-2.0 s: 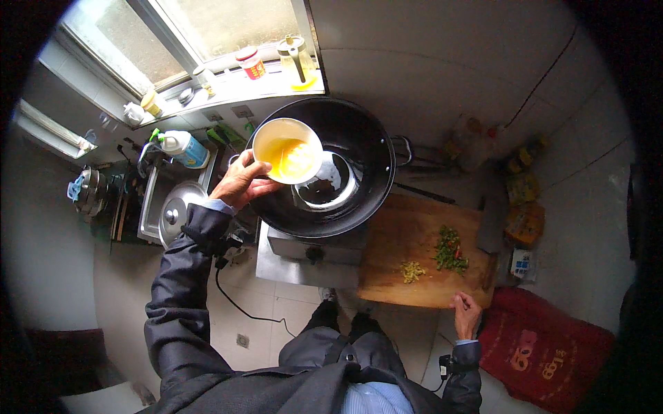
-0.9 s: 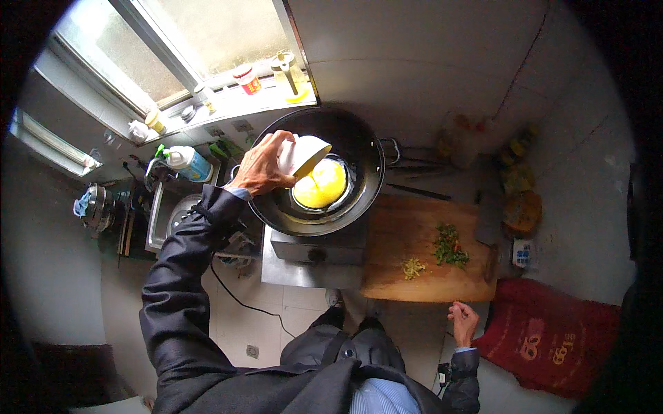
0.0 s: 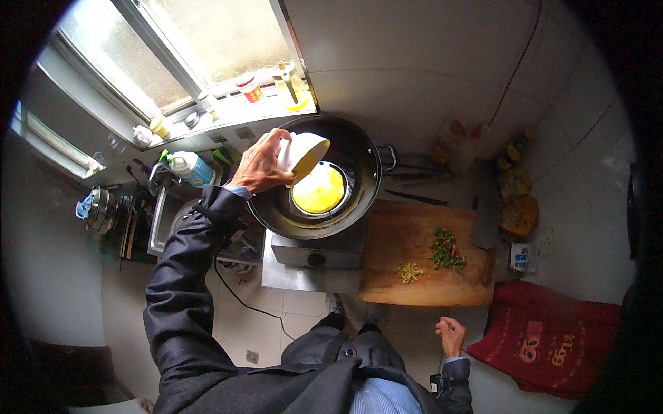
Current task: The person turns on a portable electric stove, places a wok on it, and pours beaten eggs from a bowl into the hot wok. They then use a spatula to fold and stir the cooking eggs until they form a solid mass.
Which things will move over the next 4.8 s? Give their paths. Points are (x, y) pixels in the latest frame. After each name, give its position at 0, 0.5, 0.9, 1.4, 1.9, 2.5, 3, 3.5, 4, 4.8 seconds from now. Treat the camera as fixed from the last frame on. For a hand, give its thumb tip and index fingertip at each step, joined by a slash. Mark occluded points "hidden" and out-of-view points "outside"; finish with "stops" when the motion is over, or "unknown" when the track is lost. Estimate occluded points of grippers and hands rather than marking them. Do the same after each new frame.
pair of black chopsticks: (416, 198) (416, 198) (416, 198) (416, 198) (416, 198) (416, 198) (416, 198) (416, 198) (415, 195) (432, 192)
left hand: (293, 177)/(287, 139) (293, 176)/(287, 138) (294, 176)/(288, 138) (295, 177)/(288, 139) (293, 177)/(286, 138) (292, 176)/(285, 142) (288, 182)/(279, 147) stops
right hand: (442, 322)/(441, 319) (440, 321)/(440, 318) (440, 322)/(439, 320) (439, 324)/(438, 320) (437, 326)/(435, 323) (451, 248)/(453, 243) (440, 209)/(440, 194) (434, 206)/(430, 193) (440, 209)/(439, 200) (451, 217)/(449, 210)

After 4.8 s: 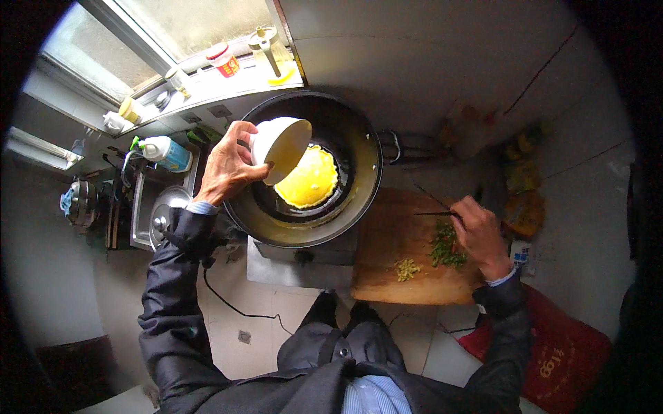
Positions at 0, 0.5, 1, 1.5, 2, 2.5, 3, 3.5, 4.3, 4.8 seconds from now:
white ceramic bowl: (280, 148) (276, 145) (276, 148) (276, 146) (275, 148) (274, 149) (272, 149) (265, 150) (271, 144) (267, 141)
pair of black chopsticks: (450, 210) (410, 224) (394, 215) (440, 233) (409, 233) (392, 238) (359, 253) (279, 204) (284, 184) (286, 169)
left hand: (266, 168)/(255, 132) (266, 164)/(252, 132) (266, 166)/(252, 135) (266, 164)/(251, 134) (265, 164)/(250, 134) (264, 166)/(250, 136) (257, 156)/(250, 131) (241, 156)/(243, 128) (250, 158)/(246, 123) (243, 169)/(237, 124)
right hand: (458, 218)/(457, 212) (417, 219)/(417, 214) (395, 212)/(397, 206) (448, 223)/(447, 217) (410, 227)/(406, 222) (386, 231)/(388, 227) (399, 221)/(394, 212) (307, 197)/(295, 186) (306, 183)/(296, 176) (324, 153)/(314, 147)

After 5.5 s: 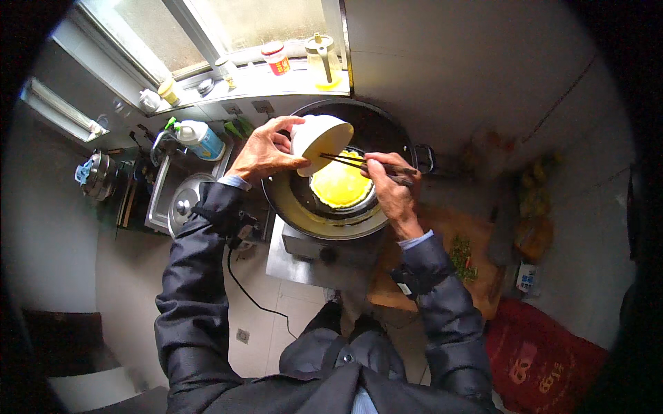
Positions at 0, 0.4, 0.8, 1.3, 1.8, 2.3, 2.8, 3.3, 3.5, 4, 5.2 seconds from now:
pair of black chopsticks: (367, 167) (369, 167) (370, 166) (377, 165) (368, 169) (359, 178) (360, 168) (358, 180) (361, 176) (362, 165) (379, 160)
left hand: (307, 166)/(306, 123) (317, 166)/(315, 123) (321, 168)/(319, 126) (315, 166)/(312, 123) (315, 165)/(311, 123) (309, 160)/(302, 122) (310, 165)/(305, 123) (308, 165)/(303, 121) (309, 166)/(304, 123) (308, 159)/(301, 118) (314, 160)/(308, 116)
right hand: (367, 159)/(363, 154) (373, 162)/(369, 155) (376, 161)/(373, 154) (377, 157)/(371, 152) (376, 161)/(370, 158) (359, 181)/(351, 170) (360, 174)/(355, 166) (354, 179)/(350, 171) (355, 177)/(350, 169) (360, 179)/(354, 168) (378, 154)/(371, 148)

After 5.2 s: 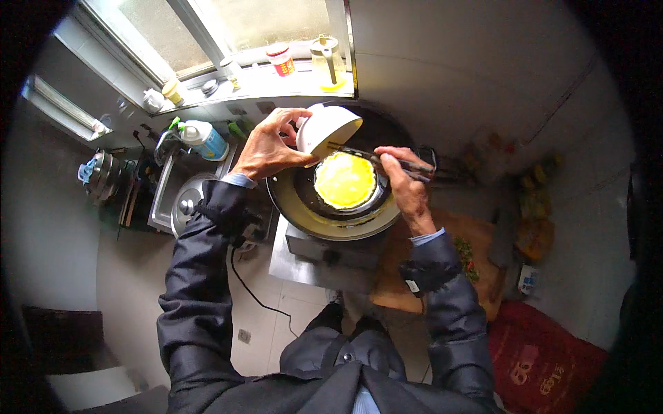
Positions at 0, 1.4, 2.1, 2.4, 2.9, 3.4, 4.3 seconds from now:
right hand: (381, 154)/(373, 148) (374, 156)/(369, 151) (384, 159)/(379, 153) (377, 158)/(373, 154) (382, 162)/(378, 158) stops

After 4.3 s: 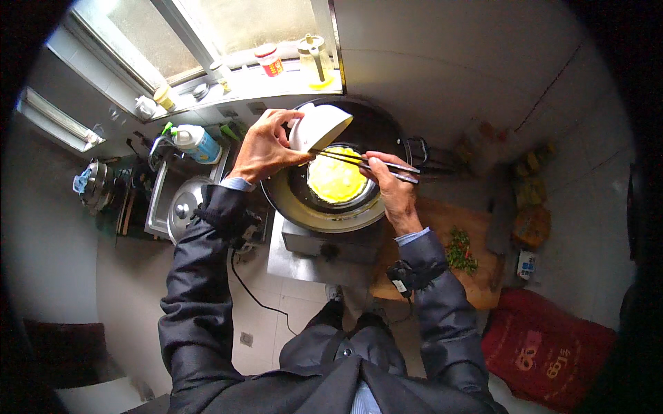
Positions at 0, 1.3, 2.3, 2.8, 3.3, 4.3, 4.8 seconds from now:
white ceramic bowl: (319, 129) (315, 123) (312, 120) (322, 128) (302, 137) (283, 140) (293, 143)
pair of black chopsticks: (365, 162) (384, 147) (389, 151) (367, 159) (369, 175) (389, 158) (358, 159)
left hand: (310, 158)/(300, 117) (294, 150)/(285, 107) (296, 151)/(288, 105) (308, 164)/(304, 119) (292, 165)/(281, 128) (258, 151)/(257, 137) (281, 159)/(271, 129)
right hand: (377, 158)/(372, 153) (408, 146)/(405, 139) (404, 148)/(399, 143) (368, 156)/(366, 149) (372, 162)/(369, 158) (400, 161)/(394, 153) (361, 147)/(356, 144)

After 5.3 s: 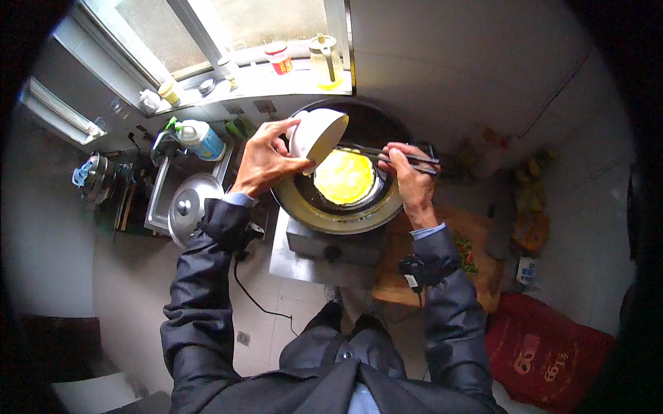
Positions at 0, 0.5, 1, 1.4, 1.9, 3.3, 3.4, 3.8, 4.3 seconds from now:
white ceramic bowl: (317, 138) (320, 135) (319, 135) (328, 135) (331, 136) (333, 137) (334, 137) (329, 131) (332, 122)
pair of black chopsticks: (387, 156) (383, 164) (385, 165) (382, 156) (381, 161) (390, 164) (390, 164) (394, 154) (397, 145)
left hand: (312, 164)/(300, 120) (310, 164)/(305, 120) (311, 163)/(304, 119) (320, 165)/(313, 120) (318, 166)/(318, 121) (324, 166)/(318, 121) (323, 166)/(317, 120) (312, 161)/(306, 112) (312, 155)/(305, 101)
right hand: (387, 148)/(381, 144) (387, 155)/(382, 150) (389, 157)/(384, 151) (386, 150)/(381, 144) (385, 154)/(380, 149) (395, 161)/(391, 156) (399, 161)/(394, 156) (418, 153)/(413, 147) (421, 151)/(417, 145)

